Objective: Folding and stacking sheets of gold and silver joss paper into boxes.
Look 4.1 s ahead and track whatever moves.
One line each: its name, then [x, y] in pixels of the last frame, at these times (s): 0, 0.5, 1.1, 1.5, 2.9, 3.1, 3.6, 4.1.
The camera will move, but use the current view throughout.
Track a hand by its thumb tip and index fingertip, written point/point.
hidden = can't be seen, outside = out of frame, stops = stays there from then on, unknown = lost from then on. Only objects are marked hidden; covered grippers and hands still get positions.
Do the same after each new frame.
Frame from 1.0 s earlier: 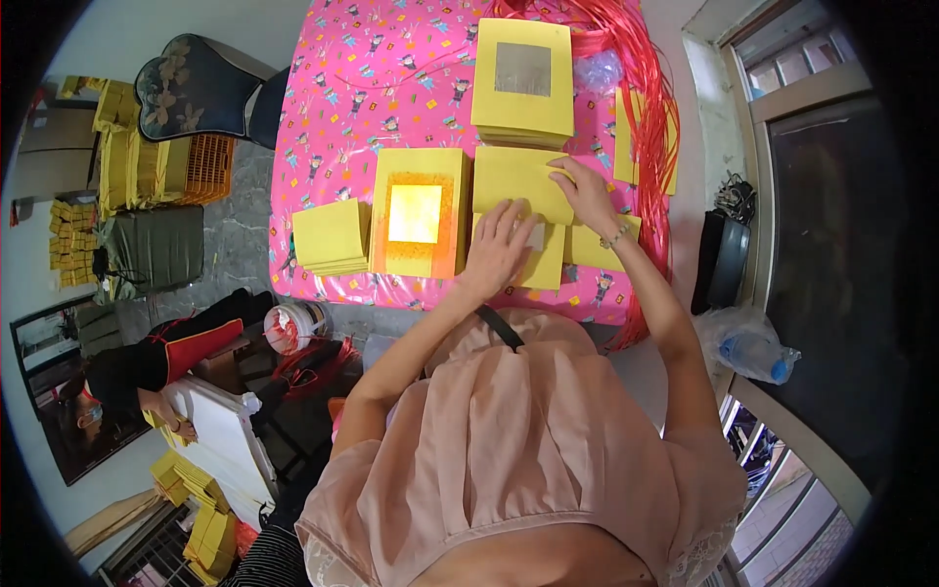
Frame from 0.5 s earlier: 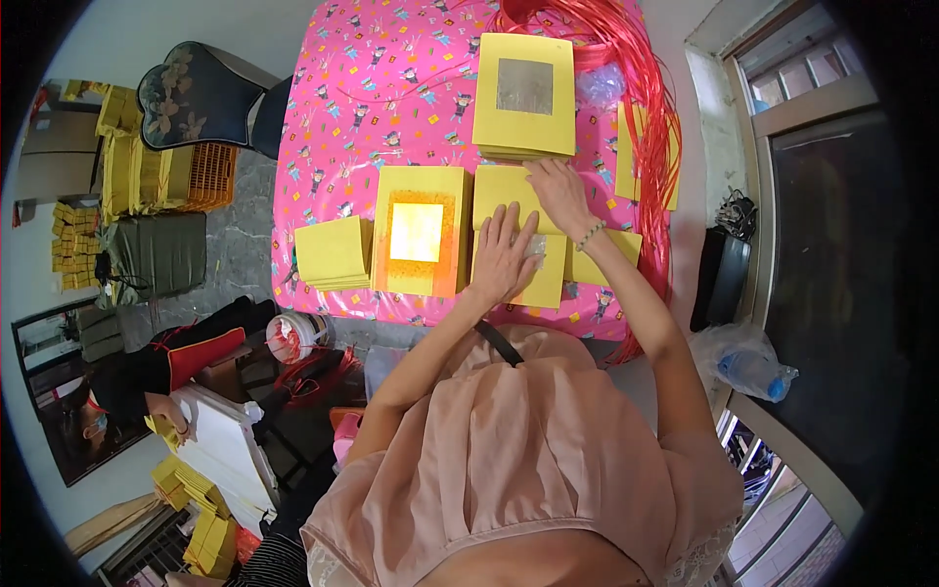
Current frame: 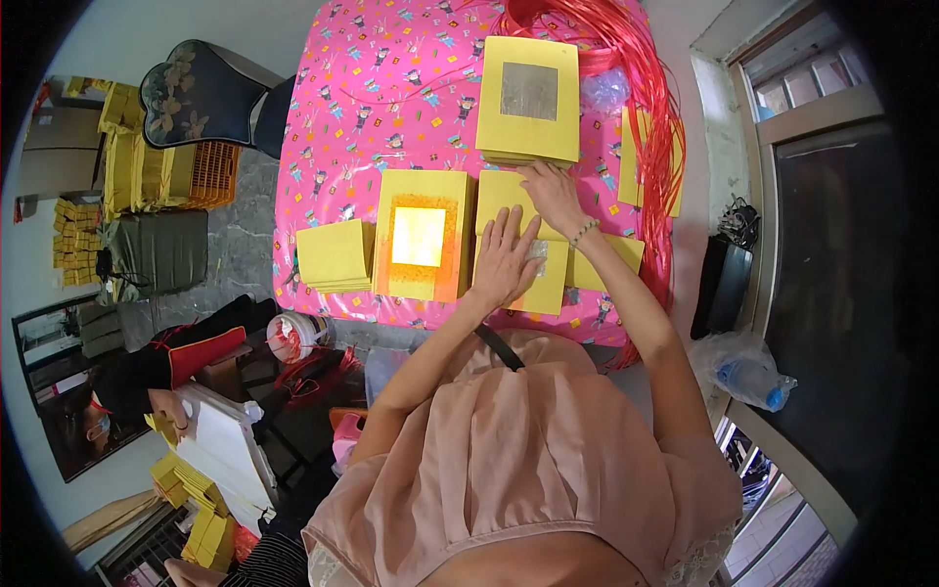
folded yellow joss paper: [522, 204] [523, 204] [526, 204] [526, 203] [539, 198] [558, 220] [601, 252] [596, 255]
left hand: [540, 260]/[536, 216] [543, 263]/[537, 219] [545, 269]/[536, 220] [547, 270]/[535, 217] [512, 233]/[530, 210] [539, 260]/[560, 240] [509, 300]/[520, 280] [516, 310]/[518, 282]
right hand: [523, 186]/[520, 171] [524, 187]/[521, 171] [543, 236]/[550, 234] [539, 237]/[548, 233] [582, 215]/[590, 204] [607, 244]/[605, 226] [625, 276]/[630, 261] [618, 276]/[629, 267]

